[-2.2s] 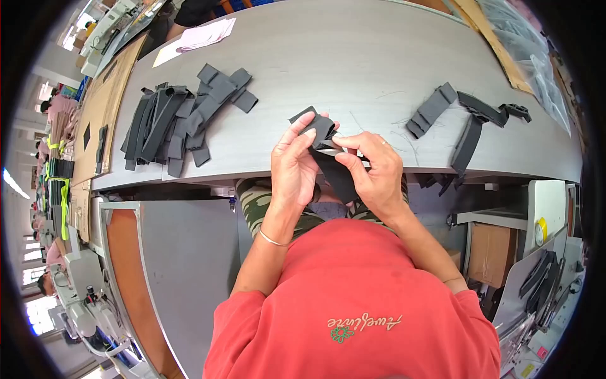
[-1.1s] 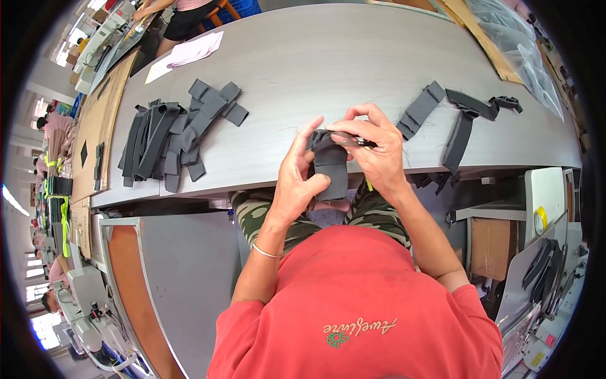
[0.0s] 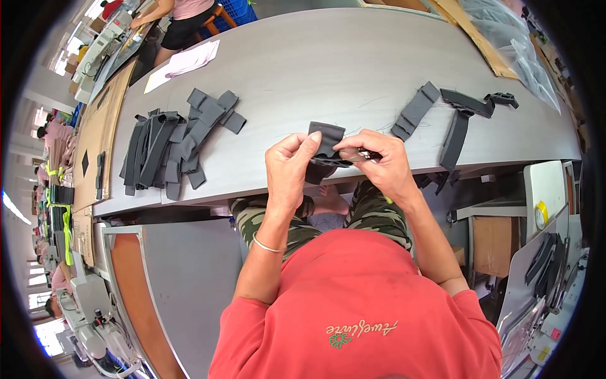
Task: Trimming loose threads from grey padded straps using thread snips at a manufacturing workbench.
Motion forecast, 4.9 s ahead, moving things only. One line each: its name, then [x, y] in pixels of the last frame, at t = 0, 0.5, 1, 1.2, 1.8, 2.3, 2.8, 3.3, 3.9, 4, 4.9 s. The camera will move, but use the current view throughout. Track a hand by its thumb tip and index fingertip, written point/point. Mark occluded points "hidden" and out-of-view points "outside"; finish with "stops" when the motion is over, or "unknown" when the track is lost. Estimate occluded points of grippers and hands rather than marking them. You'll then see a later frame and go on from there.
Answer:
grey padded strap: [324, 150] [328, 160] [325, 159] [325, 162] [327, 167] [326, 167] [319, 160] [317, 160] [318, 159] [318, 159] [308, 143]
thread snips with neon yellow ribbon: [362, 154] [335, 141] [336, 138] [335, 141] [337, 143] [339, 144] [361, 147] [360, 147] [344, 144] [343, 145] [354, 152]
left hand: [316, 134]/[318, 149] [319, 145]/[321, 160] [314, 148]/[317, 162] [315, 150]/[317, 164] [316, 157]/[318, 168] [316, 155]/[316, 170] [308, 149]/[308, 166] [305, 148]/[306, 165] [307, 147]/[306, 165] [308, 146]/[307, 165] [304, 143]/[305, 131]
right hand: [349, 158]/[338, 146] [345, 139]/[338, 133] [348, 137]/[341, 134] [347, 137]/[337, 131] [348, 143]/[337, 140] [352, 142]/[341, 137] [359, 150]/[349, 144] [357, 147]/[348, 144] [349, 147]/[346, 141] [349, 146]/[346, 141] [355, 159]/[348, 146]

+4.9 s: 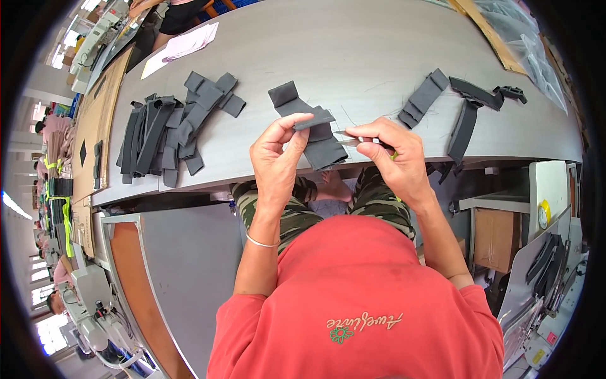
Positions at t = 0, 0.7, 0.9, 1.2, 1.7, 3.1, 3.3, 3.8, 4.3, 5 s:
grey padded strap: [311, 128] [302, 118] [307, 119] [312, 123] [312, 123] [321, 132] [321, 132] [324, 125] [322, 124] [328, 130]
thread snips with neon yellow ribbon: [360, 138] [362, 147] [361, 137] [356, 136] [334, 153] [353, 133] [353, 134] [345, 136] [366, 120] [369, 97]
left hand: [305, 128]/[307, 115] [305, 136]/[303, 130] [306, 138]/[304, 138] [314, 142]/[310, 141] [315, 143]/[314, 141] [318, 142]/[315, 132] [320, 145]/[317, 135] [327, 145]/[325, 131] [325, 149]/[319, 141] [322, 161]/[316, 145]
right hand: [360, 145]/[353, 132] [358, 158]/[347, 149] [357, 144]/[349, 133] [353, 138]/[344, 127] [341, 152]/[335, 146] [349, 137]/[344, 124] [352, 137]/[347, 125] [344, 139]/[339, 128] [357, 120]/[353, 111] [351, 96]/[352, 91]

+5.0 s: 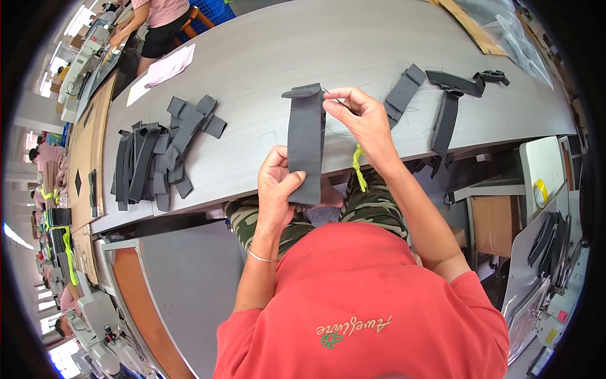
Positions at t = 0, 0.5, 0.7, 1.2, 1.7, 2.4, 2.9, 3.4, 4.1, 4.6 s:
grey padded strap: [306, 142] [289, 134] [290, 133] [293, 135] [312, 128] [315, 144] [318, 149] stops
thread snips with neon yellow ribbon: [343, 103] [351, 136] [333, 149] [366, 141] [341, 147] [340, 150] [356, 147] [351, 164] stops
left hand: [303, 173]/[295, 158] [291, 167]/[284, 135] [291, 168]/[285, 137] [292, 164]/[285, 136] [324, 167]/[325, 144] [320, 141]/[307, 124] [318, 145]/[311, 127] unknown
right hand: [325, 105]/[326, 100] [332, 140]/[338, 149] [317, 147]/[315, 139] [341, 153]/[347, 159] [316, 147]/[325, 110] [322, 151]/[322, 128] [349, 155]/[352, 135] [352, 166]/[354, 159] stops

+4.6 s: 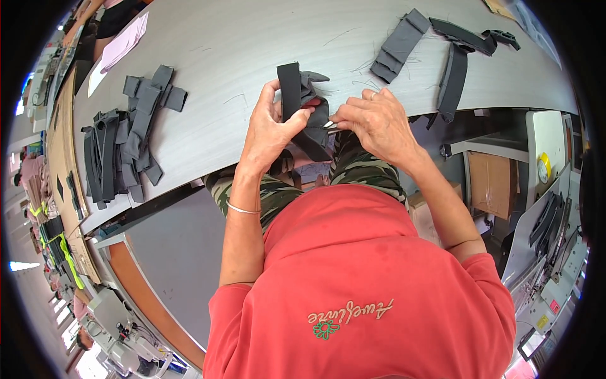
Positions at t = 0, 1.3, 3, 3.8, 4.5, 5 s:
grey padded strap: [304, 109] [258, 111] [216, 145] [114, 155] [114, 155] hidden
thread snips with neon yellow ribbon: [339, 125] [334, 115] [347, 80] [356, 66] [350, 69] [347, 73]
small bunch of grey padded straps: [151, 94] [151, 94] [151, 94] [165, 94] [183, 75] [108, 90]
left hand: [308, 110]/[293, 84] [260, 118]/[238, 87] [179, 153]/[187, 103] [175, 101]/[154, 78] [191, 80]/[178, 54] [116, 111]/[102, 83]
right hand: [340, 123]/[343, 121] [337, 123]/[327, 106] [348, 87]/[341, 75] [356, 70]/[353, 56] [355, 76]/[351, 60] [350, 81]/[348, 64]

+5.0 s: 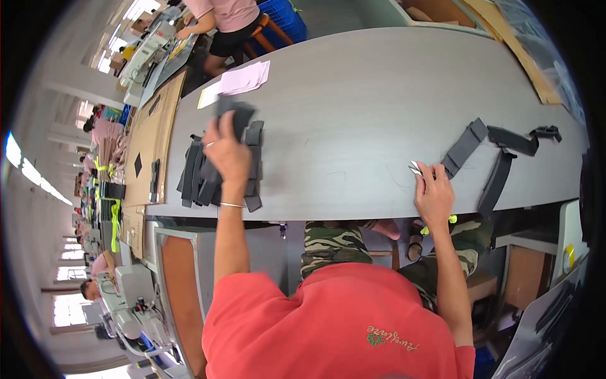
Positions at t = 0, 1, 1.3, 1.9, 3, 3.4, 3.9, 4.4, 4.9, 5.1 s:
thread snips with neon yellow ribbon: [419, 171] [402, 170] [400, 169] [410, 168] [418, 171] [405, 169] [412, 171] [448, 182] [421, 151] [424, 147]
grey padded strap: [463, 149] [463, 149] [463, 149] [463, 149] [463, 149] [463, 149] [445, 136] [397, 154] [390, 168] [385, 170]
left hand: [233, 141]/[229, 114] [311, 178]/[308, 157] [311, 177]/[309, 156] [327, 186]/[339, 165] outside [497, 192]/[503, 171] [439, 145]/[437, 135] [396, 160]/[393, 154] [388, 176]/[385, 170] [378, 170]/[382, 170]
right hand: [420, 177]/[420, 164] [401, 177]/[403, 174] [401, 178]/[402, 171] [411, 175]/[413, 166] [416, 179]/[419, 169] [403, 179]/[407, 165] [402, 181]/[404, 171] [442, 185]/[449, 173] [423, 152]/[423, 145] [424, 148]/[424, 142]

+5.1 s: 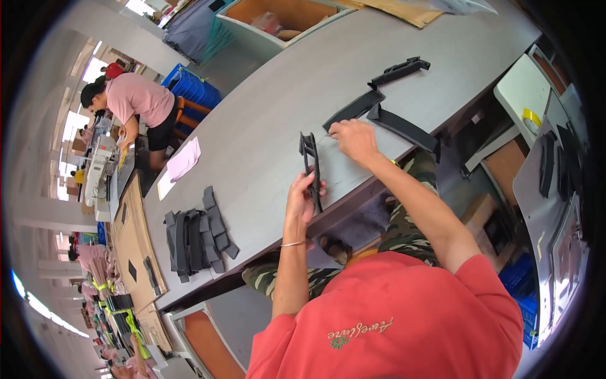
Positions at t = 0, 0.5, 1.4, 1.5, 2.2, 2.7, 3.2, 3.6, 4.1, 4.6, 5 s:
thread snips with neon yellow ribbon: [333, 135] [327, 162] [323, 167] [319, 167] [330, 193] [331, 183] [323, 211] [319, 211] [321, 212] [336, 170] [333, 147]
grey padded strap: [312, 171] [298, 186] [300, 190] [302, 190] [285, 188] [287, 190] [265, 191] [266, 192] [267, 195] [277, 195] [303, 202]
left hand: [307, 174]/[312, 173] [280, 180]/[303, 177] [284, 187]/[305, 181] [286, 187]/[306, 180] [268, 186]/[289, 179] [269, 188]/[288, 180] [247, 193]/[267, 182] [249, 192]/[267, 182] [250, 195]/[267, 186] [261, 193]/[280, 189] [267, 201]/[298, 190]
right hand: [333, 136]/[332, 131] [324, 166]/[319, 157] [324, 170]/[319, 160] [323, 169]/[318, 160] [331, 197]/[322, 188] [330, 187]/[323, 179] [323, 217]/[314, 207] [321, 213]/[313, 203] [322, 214]/[316, 206] [325, 179]/[320, 162] [318, 155]/[320, 151]

